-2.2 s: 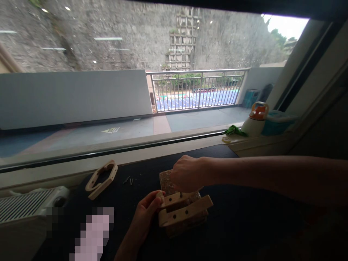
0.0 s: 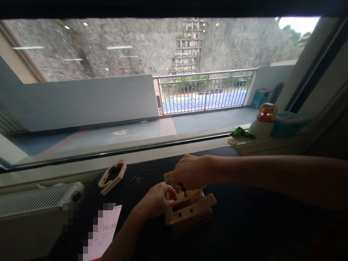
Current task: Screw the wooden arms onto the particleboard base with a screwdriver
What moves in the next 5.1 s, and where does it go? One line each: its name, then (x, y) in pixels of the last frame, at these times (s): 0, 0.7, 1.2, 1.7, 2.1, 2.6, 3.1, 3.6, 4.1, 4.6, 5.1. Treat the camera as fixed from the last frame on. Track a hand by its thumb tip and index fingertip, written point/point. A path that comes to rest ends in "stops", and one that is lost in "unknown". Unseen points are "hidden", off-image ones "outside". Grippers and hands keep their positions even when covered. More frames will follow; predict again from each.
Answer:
left hand: (176, 203)/(177, 198) (175, 203)/(177, 200) (175, 204)/(176, 201) (180, 199)/(178, 198) stops

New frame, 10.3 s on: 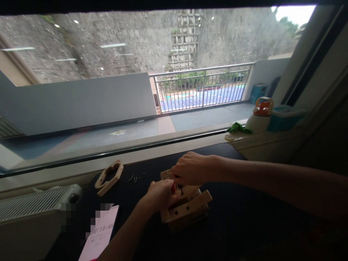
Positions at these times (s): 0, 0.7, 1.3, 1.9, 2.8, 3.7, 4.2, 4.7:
left hand: (177, 196)/(174, 196) (177, 196)/(174, 197) (177, 196)/(174, 196) (180, 196)/(175, 197) (178, 197)/(174, 196) (163, 201)/(165, 189) (160, 202)/(164, 191) (160, 201)/(165, 191)
right hand: (176, 181)/(180, 179) (176, 175)/(181, 174) (182, 182)/(181, 181) (185, 186)/(185, 189) (184, 183)/(182, 186) (184, 181)/(185, 185) (183, 183)/(181, 187) (182, 183)/(185, 183)

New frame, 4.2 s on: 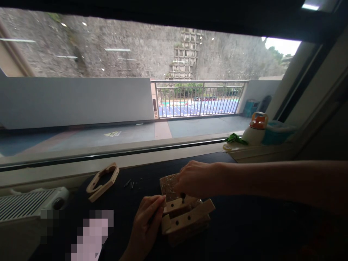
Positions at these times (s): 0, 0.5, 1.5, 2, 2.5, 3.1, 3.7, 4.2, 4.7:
left hand: (161, 211)/(166, 199) (161, 210)/(167, 199) (161, 210)/(166, 198) (163, 206)/(164, 193) (164, 207)/(166, 194) (164, 207)/(167, 194) (165, 209)/(167, 196) (164, 209)/(166, 196) (166, 222)/(156, 198)
right hand: (187, 191)/(185, 195) (186, 191)/(188, 191) (187, 192)/(191, 191) (188, 189)/(190, 194) (188, 189)/(189, 189) (183, 192)/(189, 190) (186, 190)/(187, 192) (188, 191)/(188, 195) (179, 191)/(183, 189)

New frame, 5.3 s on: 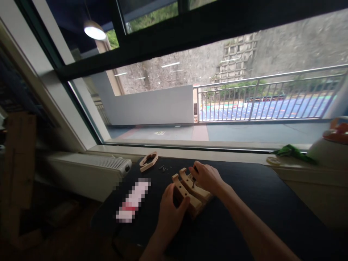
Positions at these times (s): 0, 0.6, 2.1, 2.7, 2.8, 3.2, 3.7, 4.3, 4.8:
particleboard base with two wooden arms: (191, 193) (192, 198) stops
small dark screwdriver: (194, 179) (190, 184) (187, 185) (186, 187) (186, 187) (188, 185) (188, 183) (186, 187) (186, 186)
left hand: (184, 198)/(175, 184) (185, 209)/(187, 201) (180, 207)/(182, 197) stops
right hand: (191, 168)/(195, 172) (192, 185)/(193, 186) (187, 180)/(188, 181) (188, 186)/(187, 188) (188, 184)/(189, 186) (193, 184)/(194, 186) (190, 180)/(193, 183) (189, 183)/(189, 186) (190, 185)/(189, 186)

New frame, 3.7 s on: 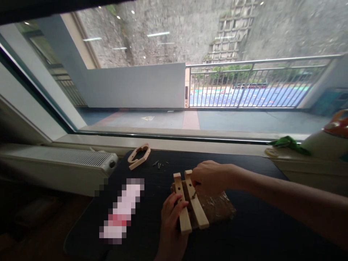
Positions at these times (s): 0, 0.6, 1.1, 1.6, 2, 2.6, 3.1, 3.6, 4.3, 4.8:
particleboard base with two wooden arms: (199, 205) (198, 205) (198, 204) (199, 204) (204, 213) (200, 203) (195, 202) (193, 199) stops
small dark screwdriver: (196, 191) (194, 196) (195, 197) (198, 190) (205, 195) (207, 195) (201, 189) (201, 187) (202, 185) (200, 188)
left hand: (185, 216)/(187, 204) (185, 216)/(187, 204) (185, 215)/(187, 203) (189, 219)/(188, 201) (186, 231)/(190, 214) (180, 192)/(179, 178) (178, 202)/(179, 191) (181, 204)/(183, 197) stops
right hand: (200, 188)/(202, 190) (198, 192)/(197, 194) (200, 196)/(199, 197) (198, 180)/(203, 182) (204, 188)/(204, 189) (210, 196)/(209, 198) (204, 188)/(204, 191) (199, 189)/(202, 193) (206, 183)/(206, 184) (198, 191)/(202, 193)

